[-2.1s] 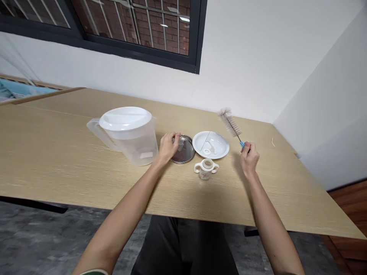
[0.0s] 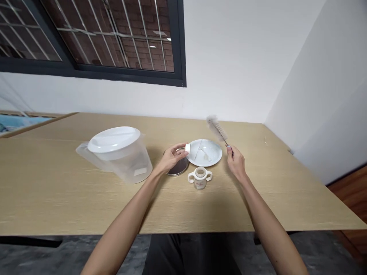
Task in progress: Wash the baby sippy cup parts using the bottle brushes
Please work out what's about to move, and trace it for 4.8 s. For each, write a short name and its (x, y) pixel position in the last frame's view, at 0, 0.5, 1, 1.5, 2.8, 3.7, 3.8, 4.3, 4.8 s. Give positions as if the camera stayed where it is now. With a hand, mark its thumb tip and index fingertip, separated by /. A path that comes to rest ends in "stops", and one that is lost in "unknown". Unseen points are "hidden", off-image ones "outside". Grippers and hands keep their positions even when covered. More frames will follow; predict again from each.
bottle brush with blue handle: (221, 136) (207, 148) (212, 142) (208, 144) (209, 145) (208, 145) (208, 145) (207, 146) (204, 150)
white screw collar ring: (188, 148) (183, 148) (184, 147) (183, 147) (179, 144) (178, 144) (177, 147) stops
left hand: (189, 153)/(188, 144) (184, 151)/(178, 142) (181, 150)/(179, 141) (180, 149)/(179, 142) (177, 149)/(175, 139) (176, 148)/(177, 141) (177, 148)/(179, 144) (176, 148)/(178, 152) (177, 148)/(180, 145)
right hand: (229, 149)/(225, 148) (219, 155)/(217, 153) (223, 154)/(219, 152) (220, 155)/(217, 153) (221, 155)/(219, 154) (221, 155)/(219, 155) (221, 155)/(219, 155) (220, 155)/(218, 155) (218, 158)/(215, 157)

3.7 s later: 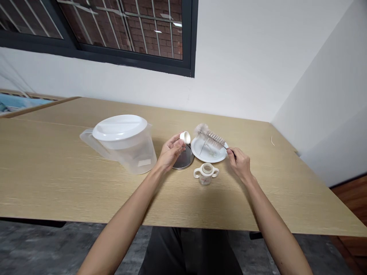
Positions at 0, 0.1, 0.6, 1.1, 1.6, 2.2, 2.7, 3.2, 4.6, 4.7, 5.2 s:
bottle brush with blue handle: (216, 141) (216, 141) (215, 141) (211, 145) (210, 147) (210, 150) (211, 151) (219, 140) (220, 138) (219, 139) (215, 141)
white screw collar ring: (185, 137) (185, 140) (184, 143) (186, 141) (187, 142) (190, 142) (192, 145) (189, 140) (186, 139) stops
left hand: (184, 141)/(184, 134) (185, 142)/(186, 137) (183, 141)/(185, 145) (185, 142)/(187, 138) (188, 145)/(189, 138) (191, 150)/(189, 137) (193, 152)/(193, 139) (188, 145)/(187, 134) stops
right hand: (229, 152)/(226, 151) (229, 152)/(226, 151) (228, 152)/(225, 152) (225, 155)/(221, 154) (223, 156)/(221, 154) (224, 156)/(222, 157) (225, 156)/(224, 160) (232, 150)/(230, 154) (231, 149)/(228, 150) (228, 150)/(228, 150) (226, 153)/(225, 151)

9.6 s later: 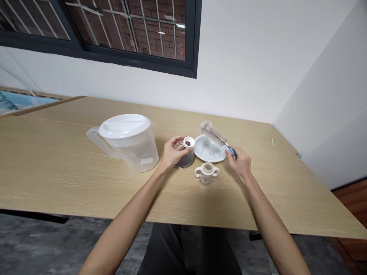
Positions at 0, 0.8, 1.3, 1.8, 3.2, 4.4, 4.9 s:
bottle brush with blue handle: (218, 138) (214, 142) (215, 140) (214, 140) (215, 142) (226, 135) (240, 131)
white screw collar ring: (189, 142) (187, 142) (189, 140) (190, 141) (189, 144) (179, 152) (182, 151)
left hand: (193, 149)/(186, 139) (192, 149)/(185, 138) (189, 144)/(188, 137) (187, 142)/(190, 137) (192, 151)/(185, 135) (181, 151)/(178, 148) (208, 152)/(209, 146)
right hand: (227, 151)/(227, 148) (224, 155)/(223, 150) (226, 153)/(225, 148) (224, 154)/(222, 149) (225, 154)/(224, 148) (233, 148)/(233, 145) (243, 145)/(241, 144)

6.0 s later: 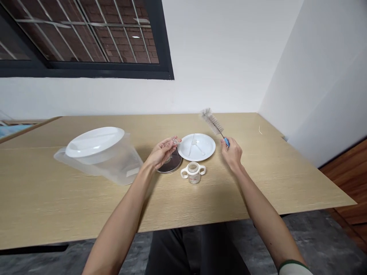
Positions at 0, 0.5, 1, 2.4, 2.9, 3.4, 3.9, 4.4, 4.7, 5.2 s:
bottle brush with blue handle: (217, 128) (211, 131) (207, 133) (196, 143) (197, 140) (202, 137) (196, 144) (201, 140) (199, 140) (201, 138)
clear silicone spout: (175, 142) (172, 144) (172, 146) (165, 145) stops
left hand: (175, 142)/(177, 138) (171, 142)/(171, 141) (172, 143)/(171, 144) (167, 142)/(166, 143) (168, 142)/(168, 143) (169, 142)/(168, 141) (170, 142)/(168, 142) (169, 142)/(168, 141) (172, 144)/(169, 138) (175, 146)/(169, 137)
right hand: (222, 140)/(223, 140) (218, 143)/(218, 141) (216, 145)/(215, 143) (209, 151)/(207, 147) (208, 151)/(206, 145) (212, 148)/(211, 146) (208, 151)/(206, 149) (212, 147)/(212, 146) stops

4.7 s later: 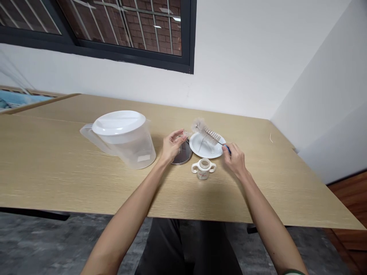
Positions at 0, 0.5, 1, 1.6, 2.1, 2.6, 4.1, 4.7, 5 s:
left hand: (187, 137)/(184, 130) (190, 140)/(185, 130) (191, 141)/(185, 134) (190, 140)/(185, 133) (190, 138)/(186, 135) (190, 138)/(186, 133) (193, 143)/(187, 133) stops

